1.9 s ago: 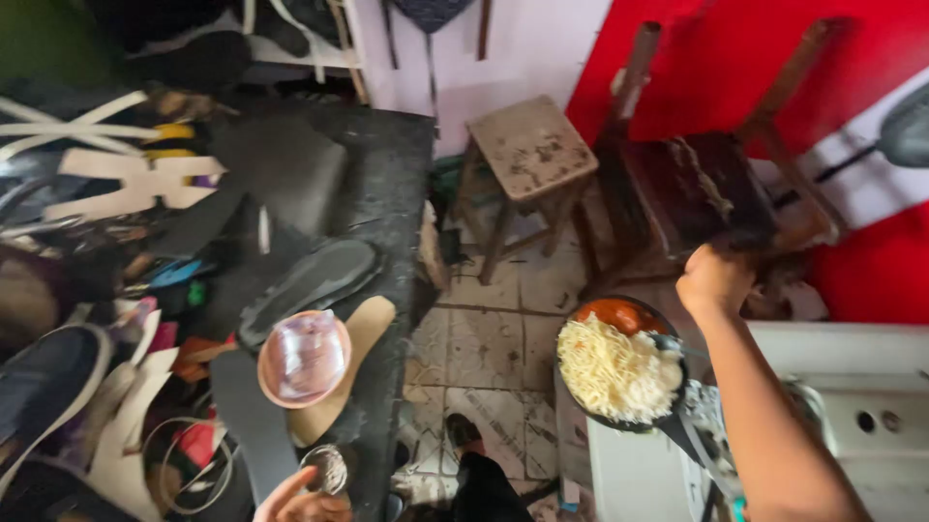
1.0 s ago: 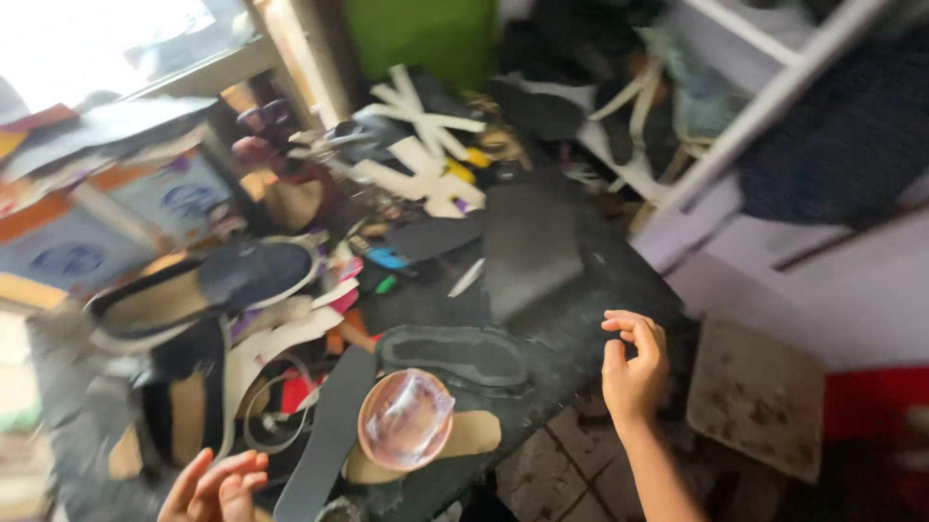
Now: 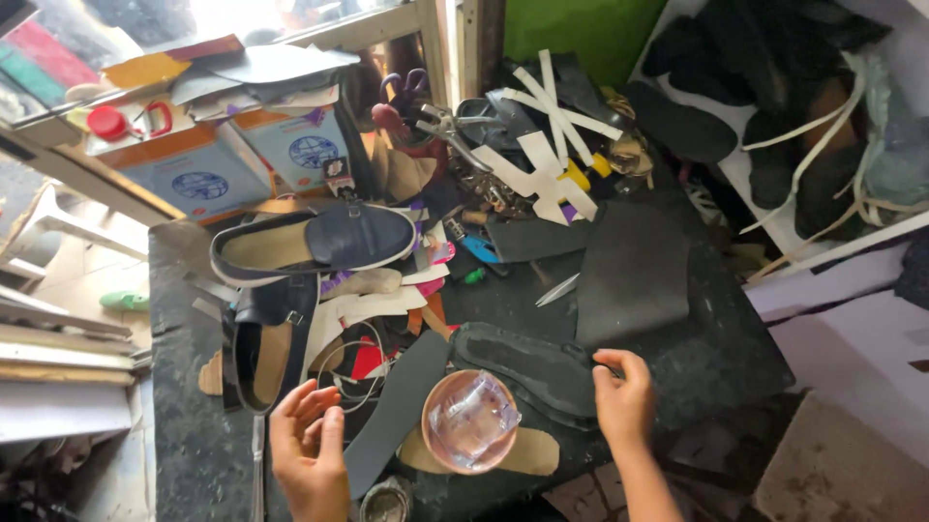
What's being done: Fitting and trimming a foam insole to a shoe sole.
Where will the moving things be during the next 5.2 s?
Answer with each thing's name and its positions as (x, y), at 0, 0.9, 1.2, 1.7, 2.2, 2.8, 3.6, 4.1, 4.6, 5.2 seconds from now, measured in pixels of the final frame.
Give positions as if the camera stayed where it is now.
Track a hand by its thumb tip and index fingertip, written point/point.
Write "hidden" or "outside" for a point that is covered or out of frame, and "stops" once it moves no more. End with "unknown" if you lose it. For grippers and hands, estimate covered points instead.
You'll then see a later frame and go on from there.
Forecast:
dark insole with leather-wrapped edge: (395, 407) (501, 393) (503, 378) outside (817, 357) (806, 417) (789, 388) (872, 418) (894, 432) (806, 398)
left hand: (335, 411)/(311, 385) (432, 418)/(409, 392) (408, 407)/(386, 397) (641, 390)/(639, 386) (758, 409)/(744, 386) (661, 390)/(653, 385) (683, 382)/(674, 377) (724, 398)/(698, 391) (744, 407)/(720, 400) (704, 400)/(685, 396)
right hand: (602, 369)/(602, 358) (745, 359)/(738, 349) (761, 366)/(754, 358) (737, 373)/(714, 367) (714, 353)/(693, 341) (691, 361)/(680, 369) (689, 327)/(684, 339) (710, 379)/(691, 376) (717, 381)/(706, 380) (693, 377)/(680, 374)

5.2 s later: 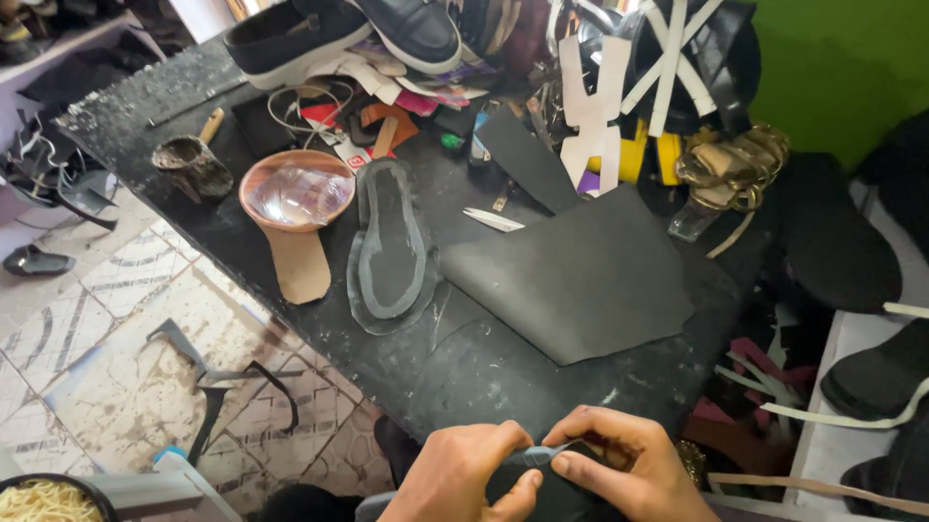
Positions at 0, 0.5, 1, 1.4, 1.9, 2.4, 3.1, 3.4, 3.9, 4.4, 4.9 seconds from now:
dark insole with leather-wrapped edge: (552, 496) (545, 486) (544, 495) (535, 496) (545, 488) (542, 510) (538, 517) (544, 521) outside stops
left hand: (533, 482)/(521, 455) (533, 474)/(524, 460) (538, 478)/(525, 465) (530, 471)/(522, 459) (530, 461)/(524, 453) (543, 478)/(529, 461) (534, 487)/(524, 470) (541, 507)/(523, 475) (545, 511)/(523, 488) (537, 517)/(516, 490) (541, 508)/(523, 472)
right hand: (561, 464)/(555, 448) (555, 458)/(562, 443) (554, 462)/(563, 451) (569, 464)/(561, 445) (572, 472)/(555, 428) (555, 457)/(561, 456) (556, 473)/(551, 462) (559, 484)/(547, 459) (551, 486)/(552, 469) (562, 521)/(547, 490) (558, 498)/(554, 455)

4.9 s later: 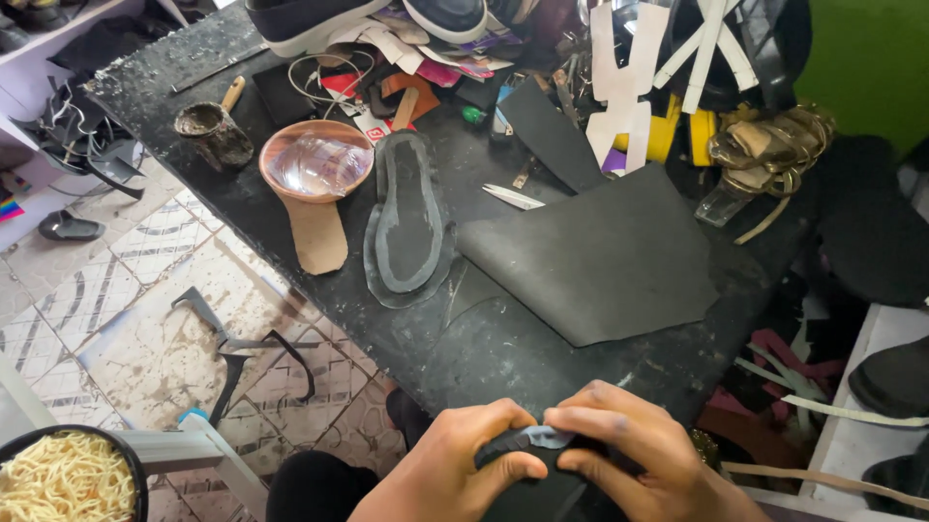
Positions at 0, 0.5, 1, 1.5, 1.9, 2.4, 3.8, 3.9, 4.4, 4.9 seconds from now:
dark insole with leather-wrapped edge: (546, 496) (533, 494) (553, 496) (550, 501) (540, 509) (544, 519) (516, 503) (518, 497) (532, 499) (529, 498)
left hand: (548, 476)/(531, 440) (546, 466)/(523, 440) (542, 462)/(529, 437) (538, 472)/(525, 453) (536, 495)/(520, 458) (539, 510)/(528, 473) (527, 467)/(511, 440) (523, 461)/(506, 438) (535, 472)/(503, 450) (522, 472)/(496, 457)
right hand: (566, 467)/(564, 425) (556, 467)/(546, 441) (561, 455)/(547, 427) (559, 455)/(549, 436) (545, 476)/(550, 448) (543, 490)/(554, 473) (535, 473)/(555, 448) (550, 465)/(561, 411) (553, 451)/(539, 433) (540, 452)/(535, 431)

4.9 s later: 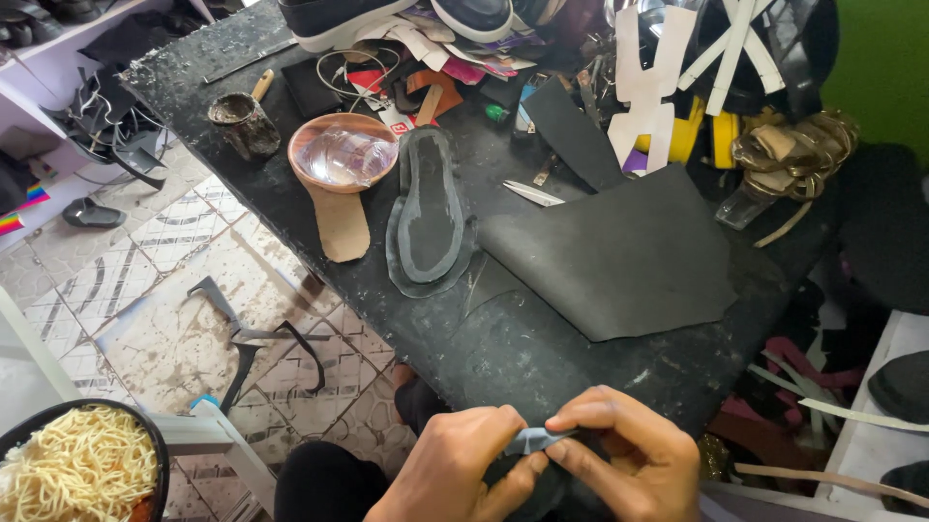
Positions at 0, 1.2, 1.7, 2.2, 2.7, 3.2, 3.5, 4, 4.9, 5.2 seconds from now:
dark insole with leather-wrapped edge: (547, 492) (546, 508) (529, 499) (537, 490) (540, 500) (539, 505) (538, 488) (537, 495) (536, 506) (533, 486)
left hand: (541, 466)/(516, 450) (542, 485)/(520, 470) (540, 462)/(515, 446) (544, 461)/(519, 442) (542, 467)/(523, 454) (543, 469)/(526, 458) (533, 453)/(513, 442) (529, 464)/(522, 442) (528, 469)/(521, 457) (528, 441)/(522, 426)
right hand: (558, 447)/(555, 426) (563, 469)/(560, 460) (561, 476)/(551, 444) (560, 443)/(550, 414) (543, 452)/(560, 427) (570, 485)/(550, 447) (563, 475)/(572, 432) (547, 455)/(545, 418) (554, 478)/(545, 447) (547, 486)/(560, 459)

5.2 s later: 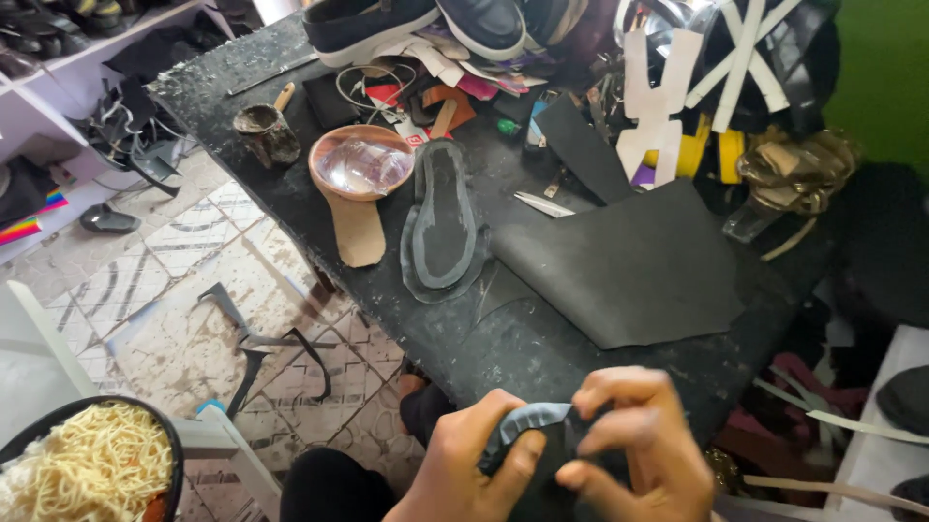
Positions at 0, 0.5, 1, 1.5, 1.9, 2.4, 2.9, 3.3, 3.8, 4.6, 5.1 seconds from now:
dark insole with leather-wrapped edge: (543, 479) (553, 473) (546, 477) (548, 474) (545, 479) (537, 478) (540, 469) (533, 471) (532, 478) (507, 470) (510, 478)
left hand: (538, 436)/(532, 422) (539, 428)/(531, 405) (538, 437)/(528, 422) (549, 430)/(535, 414) (546, 431)/(533, 414) (543, 426)/(530, 415) (522, 418)/(518, 408) (521, 424)/(516, 413) (516, 431)/(506, 417) (497, 421)/(481, 385) (504, 413)/(499, 403)
right hand: (557, 478)/(570, 451) (567, 416)/(559, 400) (554, 423)/(557, 406) (553, 440)/(570, 403) (558, 409)/(564, 398) (553, 437)/(540, 405) (550, 414)/(555, 395) (550, 408)/(555, 403) (552, 416)/(551, 412) (516, 443)/(526, 419) (509, 442)/(522, 415)

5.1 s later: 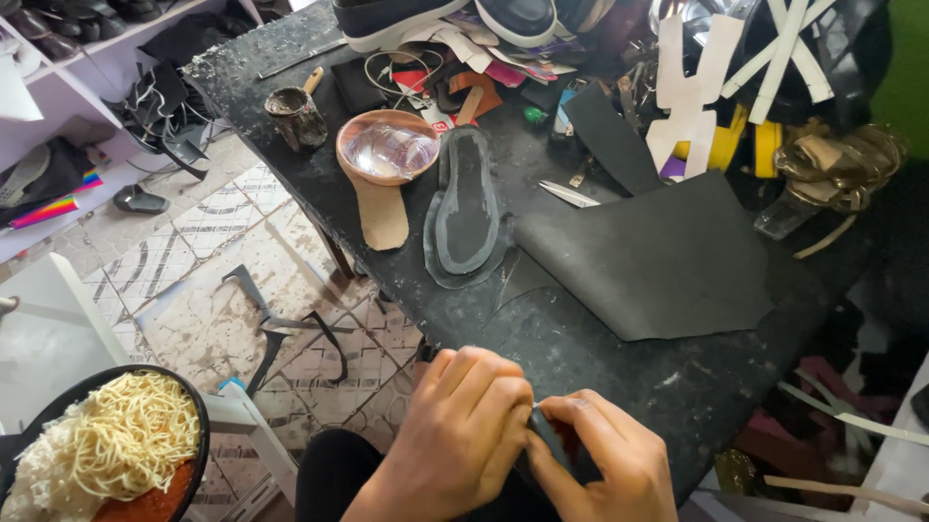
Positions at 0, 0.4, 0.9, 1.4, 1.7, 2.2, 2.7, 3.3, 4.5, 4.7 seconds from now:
dark insole with leather-wrapped edge: (531, 476) (532, 476) (531, 478) (529, 477) (529, 484) (528, 485) (526, 490) (513, 477) (517, 480) (507, 476)
left hand: (528, 410)/(524, 399) (512, 385)/(512, 386) (535, 383)/(522, 368) (520, 382)/(508, 359) (525, 388)/(511, 367) (521, 390)/(512, 379) (520, 393)/(508, 383) (507, 387)/(497, 386) (514, 429)/(509, 406) (500, 420)/(496, 407)
right hand: (530, 440)/(544, 413) (525, 438)/(537, 404) (536, 419)/(547, 398) (540, 420)/(546, 407) (534, 421)/(542, 412) (534, 429)/(544, 415) (531, 423)/(539, 412) (537, 445)/(538, 424) (532, 432)/(534, 417) (524, 429)/(528, 415)

